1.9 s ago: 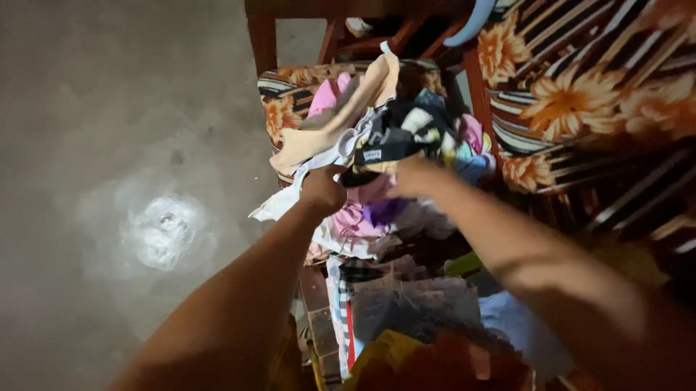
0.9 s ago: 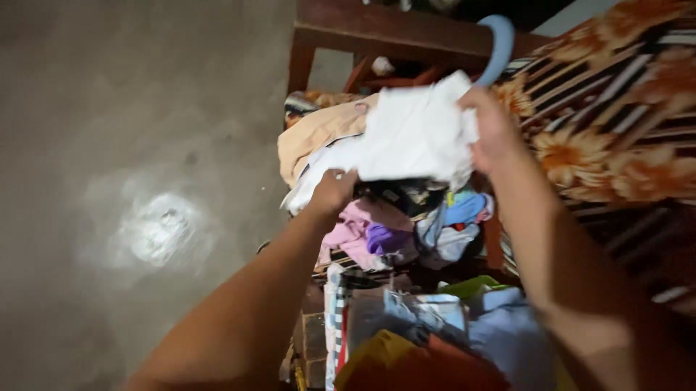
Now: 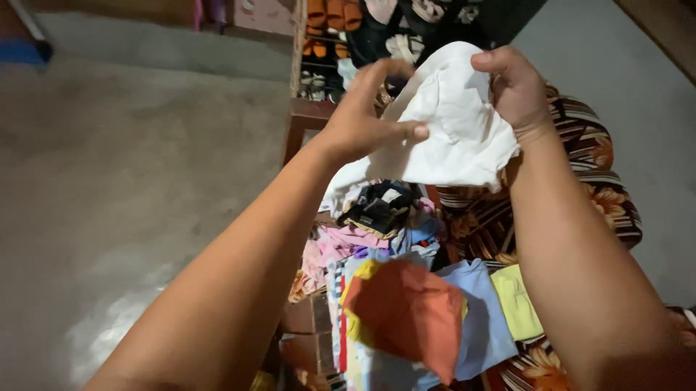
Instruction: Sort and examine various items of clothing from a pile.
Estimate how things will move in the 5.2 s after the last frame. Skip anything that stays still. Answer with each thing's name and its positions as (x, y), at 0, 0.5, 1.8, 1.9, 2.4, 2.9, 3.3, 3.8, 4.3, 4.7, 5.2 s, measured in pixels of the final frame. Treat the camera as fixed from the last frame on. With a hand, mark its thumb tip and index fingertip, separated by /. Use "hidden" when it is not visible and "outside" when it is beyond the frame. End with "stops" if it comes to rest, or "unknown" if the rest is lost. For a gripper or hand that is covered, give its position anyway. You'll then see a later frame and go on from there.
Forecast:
white shorts: (446, 130) (376, 135) (306, 105) (313, 106) (255, 150) (253, 146) (267, 134) (267, 171) (281, 122) (281, 114) (295, 122)
left hand: (425, 134)/(409, 88) (392, 126)/(375, 97) (216, 101)/(210, 66) (212, 99)/(207, 40) (219, 66)/(225, 43) (264, 88)/(271, 86) (275, 98)/(281, 90) (268, 123)/(271, 96) (220, 85)/(219, 78) (208, 53)/(206, 48) (146, 54)/(261, 107)
right hand: (487, 56)/(471, 69) (393, 53)/(398, 64) (377, 43)/(381, 33) (376, 50)/(382, 45) (348, 85)/(351, 66) (296, 81)/(287, 71) (292, 98)/(293, 64) (291, 96)/(286, 82) (348, 72)/(350, 56) (361, 63)/(361, 49) (360, 12)/(359, 10)

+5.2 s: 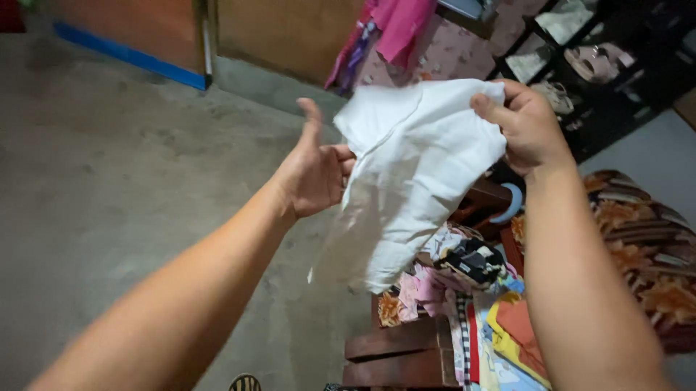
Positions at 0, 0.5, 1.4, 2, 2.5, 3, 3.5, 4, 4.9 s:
white shorts: (408, 174) (413, 161) (432, 168) (423, 207) (410, 205) (489, 261) (608, 304) (578, 323) (585, 333)
left hand: (308, 104)/(380, 156) (370, 161)/(381, 137) (419, 174)/(405, 116) (417, 192)/(443, 183) (402, 140)/(419, 155) (487, 186)/(477, 200) (560, 296)/(542, 284) (546, 310)/(536, 286) (541, 274)/(522, 281)
right hand: (478, 96)/(474, 94) (494, 112)/(489, 107) (510, 100)/(504, 98) (502, 71)/(499, 64) (507, 153)/(421, 160) (541, 226)/(522, 214) (615, 332)/(608, 312) (586, 352)/(579, 336) (582, 324)/(565, 304)

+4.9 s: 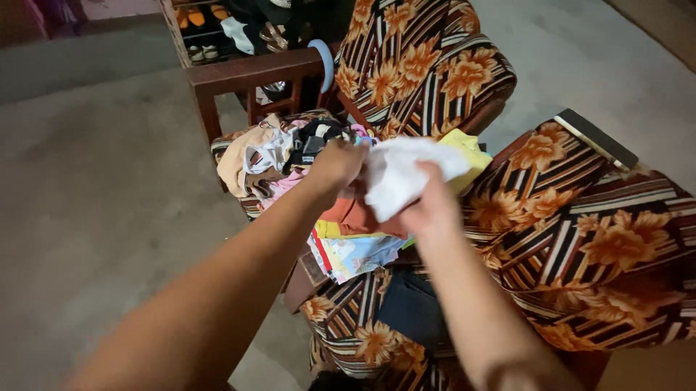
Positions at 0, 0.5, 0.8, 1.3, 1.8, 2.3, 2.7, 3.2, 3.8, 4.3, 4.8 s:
white shorts: (411, 174) (460, 146) (445, 174) (408, 169) (397, 183) (409, 198) stops
brown shorts: hidden hidden hidden hidden hidden hidden hidden (292, 192) (300, 200) (320, 136) (347, 92)
peach garment with striped trim: (239, 155) (239, 155) (239, 155) (239, 155) (239, 155) (239, 155) (239, 155) (239, 155) (239, 155) (281, 140) (298, 111)
white strappy top: (270, 150) (270, 150) (270, 150) (270, 150) (270, 150) (270, 150) (270, 150) (270, 150) (270, 150) (302, 111) hidden
pink garment: (281, 190) (281, 190) (281, 190) (281, 190) (281, 190) (281, 190) (281, 190) (281, 190) (281, 190) (325, 141) (329, 134)
left hand: (368, 141)/(365, 155) (415, 136)/(398, 117) (431, 144)/(429, 127) (435, 205)/(444, 175) (404, 200)/(405, 176) (404, 146)/(395, 132) (315, 141)/(314, 142) (301, 182)/(300, 176) (290, 208)/(290, 208) (302, 166)/(301, 168) (330, 128)/(320, 120)
right hand: (417, 163)/(405, 152) (471, 135)/(470, 137) (438, 180)/(431, 182) (424, 202)/(423, 206) (405, 211)/(404, 186) (405, 147)/(401, 145) (338, 140)/(333, 141) (343, 193)/(332, 188) (327, 203)/(323, 201) (335, 128)/(335, 115) (365, 64)/(364, 66)

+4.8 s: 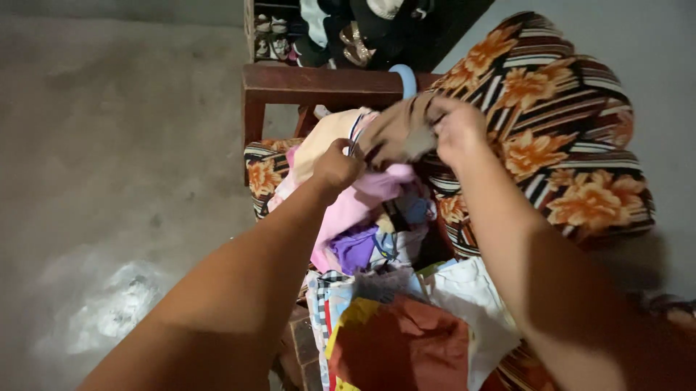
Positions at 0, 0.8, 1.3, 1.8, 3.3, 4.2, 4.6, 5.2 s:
brown shorts: (400, 130) (442, 147) (343, 116) (124, 152) (86, 17) (161, 101) (182, 135) (362, 163)
peach garment with striped trim: (328, 139) (432, 223) stops
pink garment: (353, 201) (318, 176) stops
left hand: (363, 166)/(355, 149) (454, 114)/(450, 87) outside outside outside outside outside (242, 71)/(280, 78)
right hand: (435, 102)/(434, 103) (509, 65)/(511, 53) (439, 124)/(431, 104) (235, 210)/(190, 161) outside outside (273, 60)/(278, 1) (468, 70)/(494, 14)

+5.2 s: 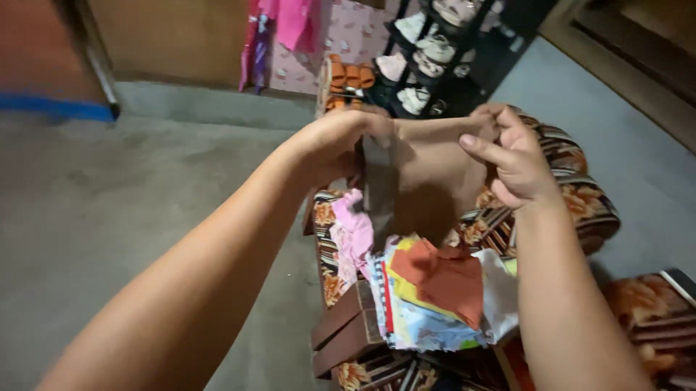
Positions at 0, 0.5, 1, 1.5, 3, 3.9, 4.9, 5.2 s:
brown shorts: (424, 174) (500, 230) (521, 278) (470, 305) (488, 297) (479, 306) (485, 312) (485, 312)
pink garment: (351, 234) (351, 234) (351, 234) (351, 234) (351, 234) (351, 234) (351, 234) (385, 211)
left hand: (388, 135)/(396, 138) (513, 165)/(519, 174) (501, 246)/(508, 232) (431, 260)/(434, 259) (453, 267)/(447, 260) (458, 271)/(454, 259) (420, 237)/(417, 234) (391, 242)/(396, 234)
right hand: (467, 140)/(477, 119) (552, 195)/(502, 179) (608, 323)/(565, 295) (503, 323)/(517, 312) (442, 302)/(441, 278) (460, 275)/(461, 254) (437, 238)/(431, 232) (428, 262)/(423, 256)

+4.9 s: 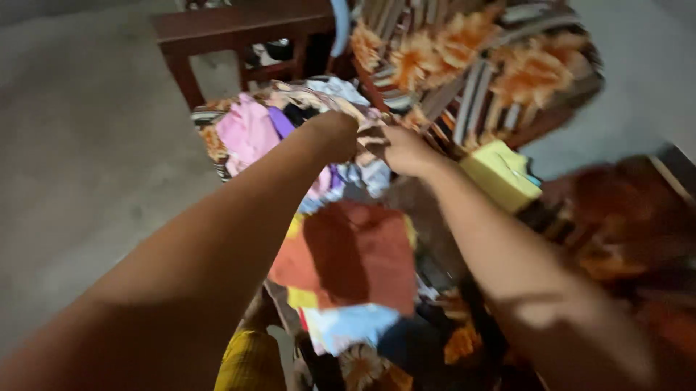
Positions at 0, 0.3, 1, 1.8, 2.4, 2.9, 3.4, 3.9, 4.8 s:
light blue printed garment: (364, 176) (364, 176) (342, 116) outside hidden outside outside outside outside
pink garment: (248, 133) (279, 144) (281, 138) (11, 283) stops
left hand: (346, 151)/(342, 146) (316, 161)/(322, 147) (328, 150)/(318, 140) outside outside outside outside outside unknown
right hand: (369, 144)/(361, 138) (371, 168)/(366, 160) (363, 108)/(347, 106) outside outside outside outside (105, 6)/(113, 2) outside

